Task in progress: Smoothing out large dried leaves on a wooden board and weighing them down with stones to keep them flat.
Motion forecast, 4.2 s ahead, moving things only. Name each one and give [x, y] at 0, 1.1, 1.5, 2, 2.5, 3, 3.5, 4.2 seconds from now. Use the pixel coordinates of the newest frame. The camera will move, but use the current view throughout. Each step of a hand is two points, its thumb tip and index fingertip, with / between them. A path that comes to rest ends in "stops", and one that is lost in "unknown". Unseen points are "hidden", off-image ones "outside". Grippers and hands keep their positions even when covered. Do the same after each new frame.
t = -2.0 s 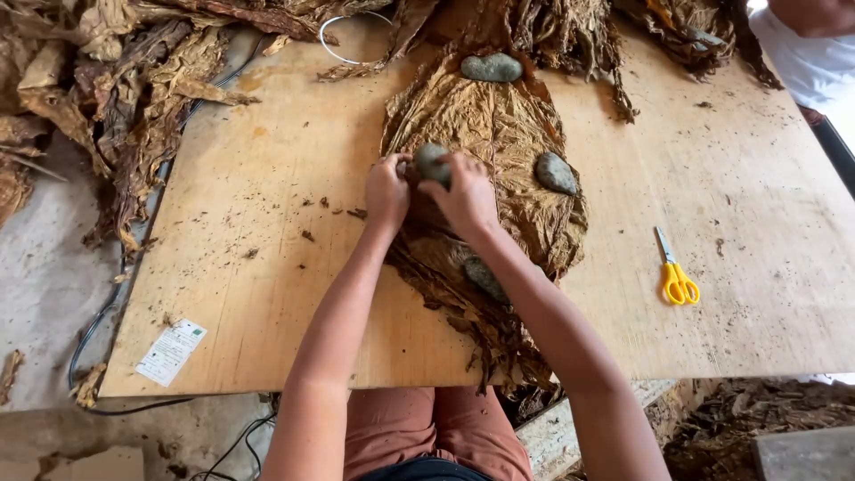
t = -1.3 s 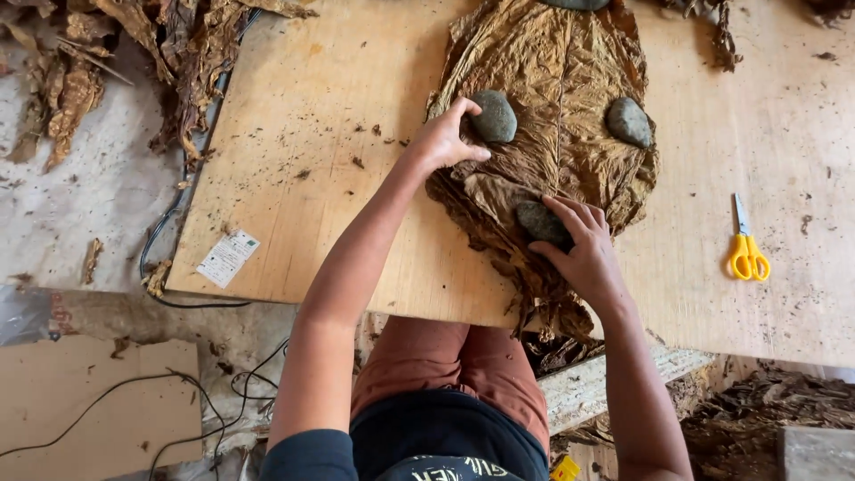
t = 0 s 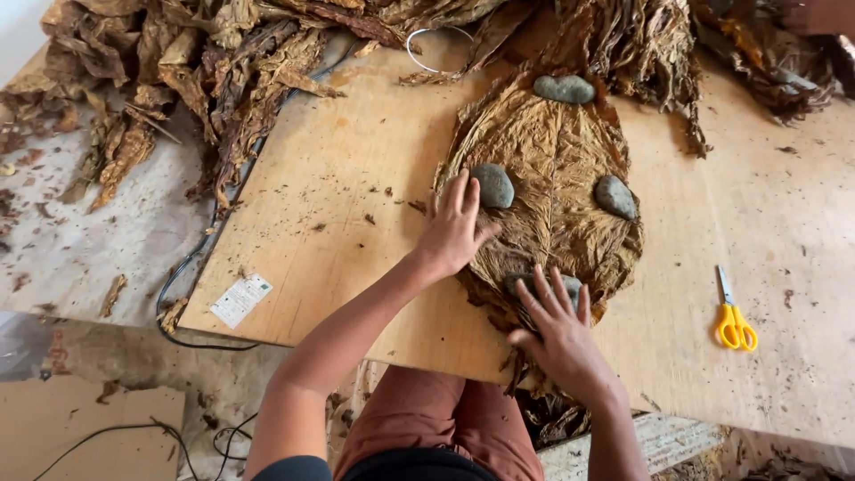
large dried brown leaf: [261, 100] [261, 100] [261, 100] [268, 77] [286, 69] [343, 166] [364, 163] [354, 166]
left hand: [502, 223]/[477, 180] [488, 260]/[472, 215] [278, 156]/[287, 158] [259, 137]/[247, 154] [274, 113]/[280, 151] [386, 276]/[360, 285] [344, 174]/[367, 158] [307, 107]/[316, 107]
right hand: [507, 331]/[516, 278] [521, 329]/[525, 294] [523, 336]/[529, 300] [515, 346]/[522, 306] [516, 346]/[519, 307] [514, 348]/[518, 307] [511, 347]/[517, 308] [518, 350]/[522, 311]

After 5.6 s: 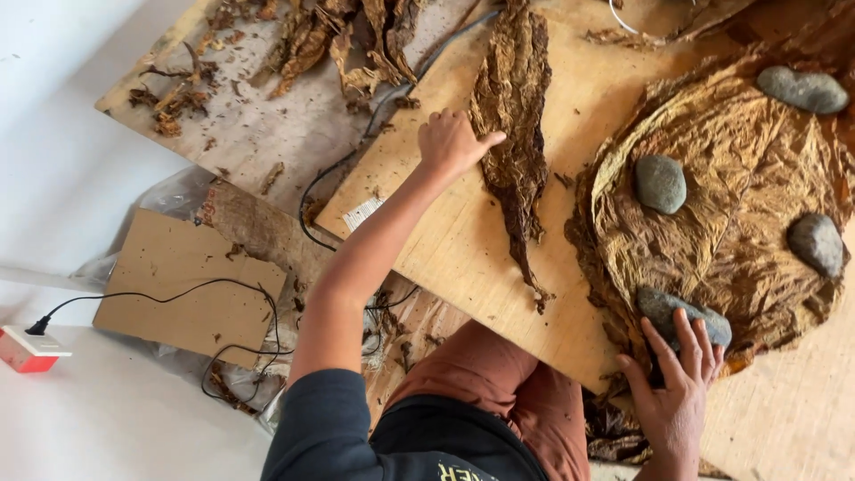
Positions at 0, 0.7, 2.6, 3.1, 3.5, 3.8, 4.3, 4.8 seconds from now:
large dried brown leaf: [513, 114] [501, 205] [482, 246] [487, 223] [486, 223] [492, 230] [483, 238] [489, 241]
left hand: [508, 132]/[459, 128] [499, 231]/[481, 186] [420, 213]/[433, 185] [498, 229]/[491, 208] [499, 230]/[487, 210] [477, 235]/[509, 218] [458, 297]/[478, 288] [466, 224]/[472, 200]
right hand: [623, 358]/[646, 321] [565, 324]/[596, 284] [684, 406]/[694, 411] unknown

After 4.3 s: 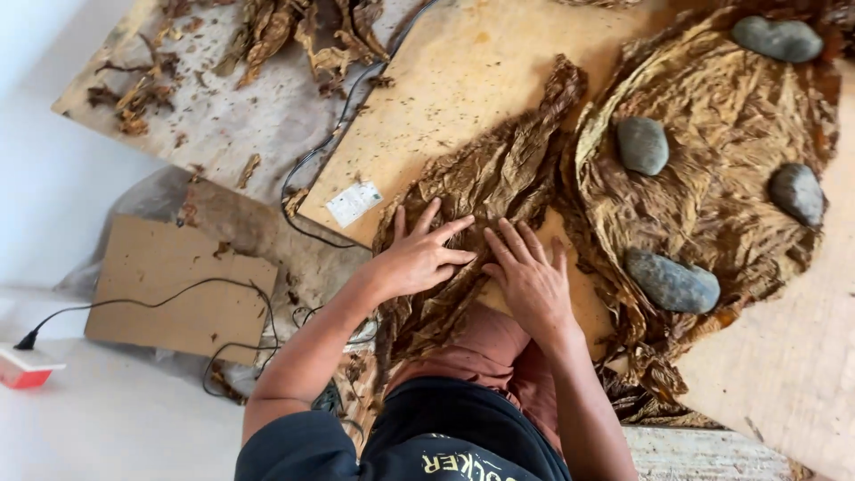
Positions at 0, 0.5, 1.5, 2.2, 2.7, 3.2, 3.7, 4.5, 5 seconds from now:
large dried brown leaf: [470, 214] [477, 216] [450, 211] [469, 205] [313, 230] [494, 266] [483, 218] [398, 212] [503, 171]
left hand: [450, 275]/[469, 264] [452, 201]/[456, 175] [419, 143]/[411, 125] [387, 50]/[381, 48] [254, 125]/[271, 93] [452, 214]/[470, 210] [406, 118]/[409, 120] [365, 86]/[369, 87] unknown
right hand: [485, 268]/[492, 230] [498, 253]/[513, 227] [524, 240]/[550, 228] [578, 284]/[608, 250] [487, 350]/[460, 260] [623, 352]/[558, 218] [584, 271]/[612, 240] [497, 304]/[544, 244] [587, 275]/[598, 269]

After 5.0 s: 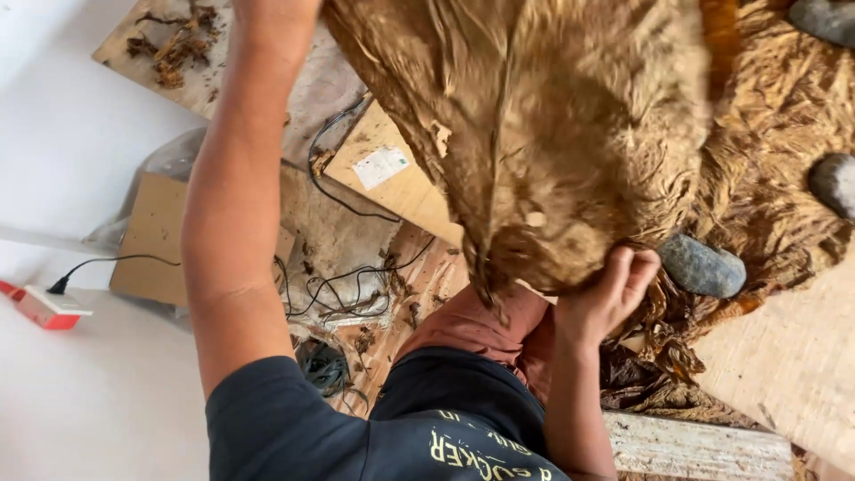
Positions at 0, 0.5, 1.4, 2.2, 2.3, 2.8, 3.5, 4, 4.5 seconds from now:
large dried brown leaf: [541, 134] [525, 156] [601, 183] outside outside [776, 132] [772, 161] [760, 178] [762, 187]
right hand: [618, 243]/[631, 237] [601, 232]/[629, 211] [695, 286]/[763, 237] outside outside [825, 242]/outside [845, 273]/outside [834, 309]/[846, 290] [805, 325]/[846, 301]

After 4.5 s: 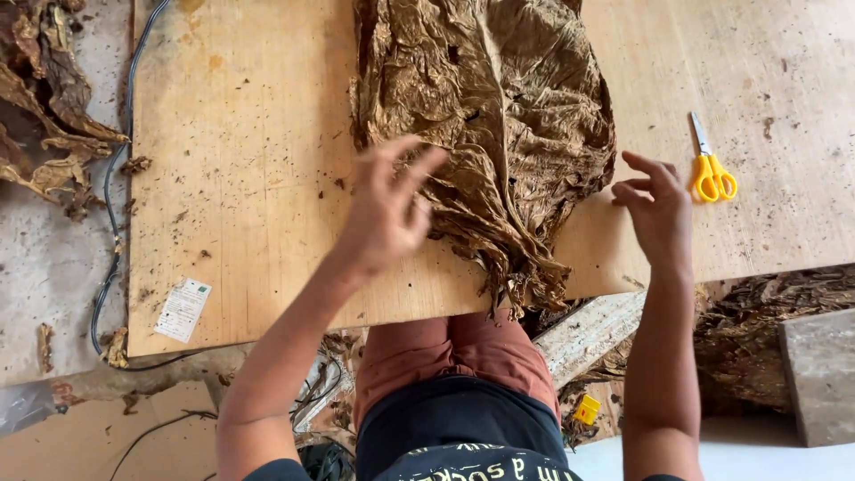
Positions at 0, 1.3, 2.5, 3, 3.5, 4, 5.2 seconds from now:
long speckled grey stone: hidden [563, 214] [517, 207] stops
large dried brown leaf: [494, 120] [501, 79] [478, 66] [484, 55] [475, 73] [487, 79] [492, 52]
left hand: [423, 199]/[441, 150] [508, 154]/[513, 158] [446, 195]/[442, 183] [411, 148]/[414, 119] [387, 191]/[365, 129] [380, 172]/[362, 128] [439, 114]/[424, 67]
right hand: [613, 189]/[624, 154] [555, 260]/[559, 194] [517, 219]/[504, 166] [457, 185]/[461, 112] [456, 196]/[458, 115] [448, 292]/[436, 235] [465, 106]/[452, 94]

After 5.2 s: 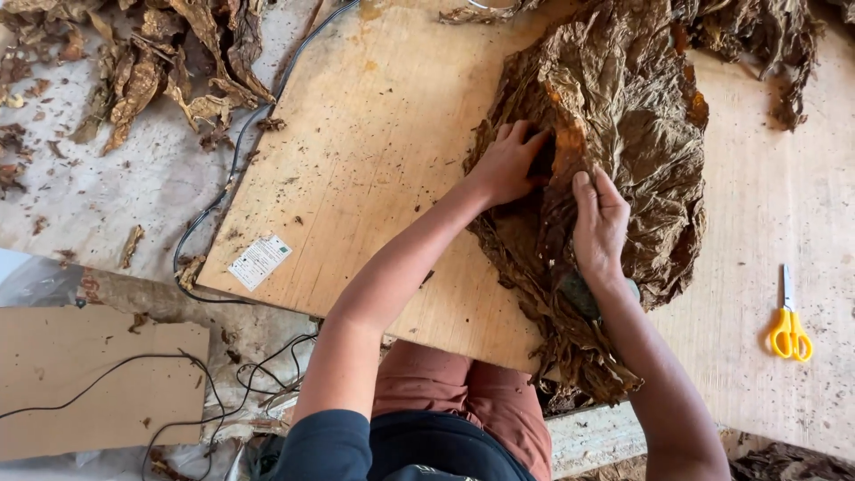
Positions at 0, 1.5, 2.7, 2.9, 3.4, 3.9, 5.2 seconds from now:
rounded grey-green stone: hidden [512, 181] [531, 160] [529, 154] [507, 169] [494, 185] [494, 185]
large dried brown leaf: [621, 140] [612, 158] [604, 149] [605, 149] [611, 159] [601, 162] [615, 154]
left hand: [546, 174]/[550, 130] [520, 211]/[534, 149] [491, 168]/[484, 158] [486, 170]/[491, 165] [488, 211]/[484, 152] [462, 185]/[455, 135] [681, 223]/[668, 167]
right hand: [585, 177]/[575, 162] [453, 227]/[451, 229] [528, 156]/[536, 140] [528, 159]/[532, 131] [493, 198]/[509, 146] [633, 198]/[647, 177] [725, 223]/[720, 225]

